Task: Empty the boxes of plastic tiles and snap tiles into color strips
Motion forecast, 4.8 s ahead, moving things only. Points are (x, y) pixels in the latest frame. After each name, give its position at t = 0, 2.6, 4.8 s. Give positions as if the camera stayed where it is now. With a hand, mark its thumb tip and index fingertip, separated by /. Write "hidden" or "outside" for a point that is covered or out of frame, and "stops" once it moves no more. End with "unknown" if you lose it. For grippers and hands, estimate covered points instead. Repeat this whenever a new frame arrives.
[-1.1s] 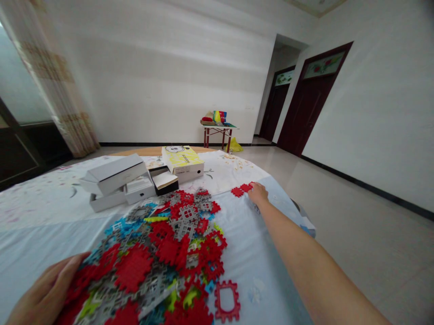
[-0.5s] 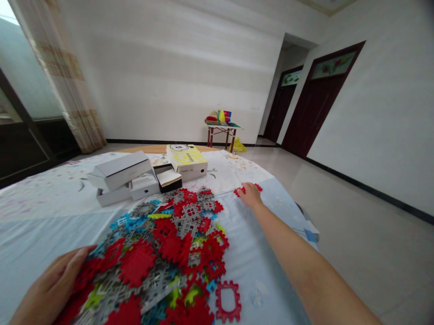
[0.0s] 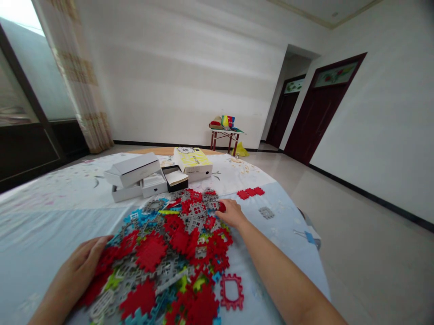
gray lattice tile: hidden (232, 210) (257, 210)
small red tile: (221, 208) (243, 194) (243, 194)
right hand: (217, 212)/(218, 202) (234, 206)/(233, 199) (253, 212)/(250, 205)

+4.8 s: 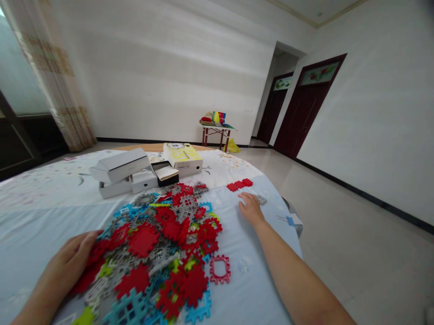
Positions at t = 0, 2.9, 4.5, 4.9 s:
blue square frame tile: (205, 207) (204, 207) (231, 208) (229, 208)
right hand: (241, 202)/(238, 196) (208, 205)/(207, 202) (231, 214)/(230, 203) (227, 213)/(228, 203)

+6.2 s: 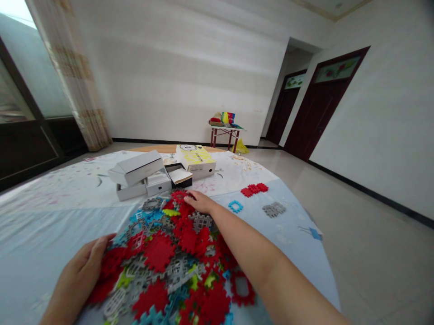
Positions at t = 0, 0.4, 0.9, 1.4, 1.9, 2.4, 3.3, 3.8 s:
blue square frame tile: (235, 207) (236, 205) (237, 204) (220, 193) (220, 198) stops
right hand: (184, 200)/(183, 195) (211, 199)/(212, 193) (237, 209)/(234, 199) (219, 197)/(220, 188) (242, 195)/(238, 192) (247, 192)/(245, 192) (218, 202)/(219, 195) (213, 230)/(209, 222)

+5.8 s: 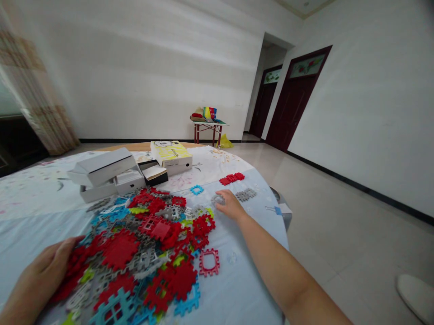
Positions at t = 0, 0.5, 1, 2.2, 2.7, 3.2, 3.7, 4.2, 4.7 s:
lime green square frame tile: (210, 213) (210, 213) (210, 213) (210, 213) (210, 213) (210, 213) (210, 213) (217, 198) (220, 204)
gray window tile: (218, 200) (249, 191) stops
gray square grid tile: (199, 213) (199, 213) (199, 213) (214, 201) (232, 193) (240, 195) stops
right hand: (219, 204)/(216, 193) (249, 195)/(249, 185) (228, 197)/(224, 191) (214, 203)/(218, 194) (232, 196)/(235, 189) (239, 197)/(238, 191) (213, 207)/(213, 203) (221, 201)/(220, 198) (220, 208)/(217, 203)

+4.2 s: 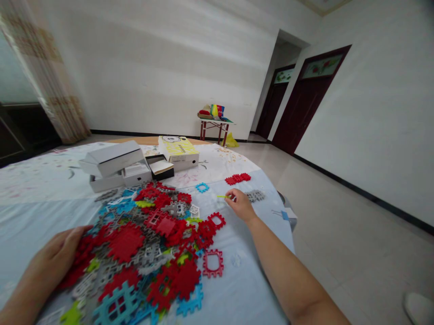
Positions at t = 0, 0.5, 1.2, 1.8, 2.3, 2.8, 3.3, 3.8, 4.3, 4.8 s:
second blue square frame tile: hidden hidden hidden hidden hidden hidden hidden hidden (191, 213) (185, 205)
red square frame tile: (216, 220) (216, 220) (217, 221) (209, 199) (205, 200) (227, 178) (226, 180) stops
right hand: (227, 200)/(226, 198) (225, 208)/(222, 202) (223, 232)/(209, 219) (209, 199)/(205, 193) (206, 209)/(203, 199) (225, 181)/(231, 180) (226, 182)/(228, 180) (203, 191)/(203, 188) (192, 218)/(187, 213) (193, 198)/(190, 199)

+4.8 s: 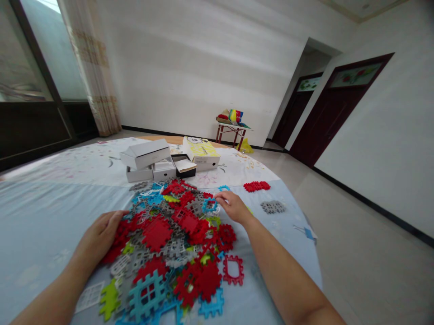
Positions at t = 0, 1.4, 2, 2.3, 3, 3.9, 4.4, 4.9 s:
second blue square frame tile: (210, 205) (215, 211) (233, 187) stops
second lime green frame tile: (213, 220) (213, 220) (213, 220) (213, 220) (213, 220) (213, 220) (213, 220) (225, 210)
right hand: (216, 199)/(213, 199) (213, 221)/(212, 207) (232, 188)/(237, 184) (234, 192)/(234, 187) (232, 191)/(230, 187) (218, 215)/(217, 212) (218, 219)/(220, 220) (229, 207)/(227, 203)

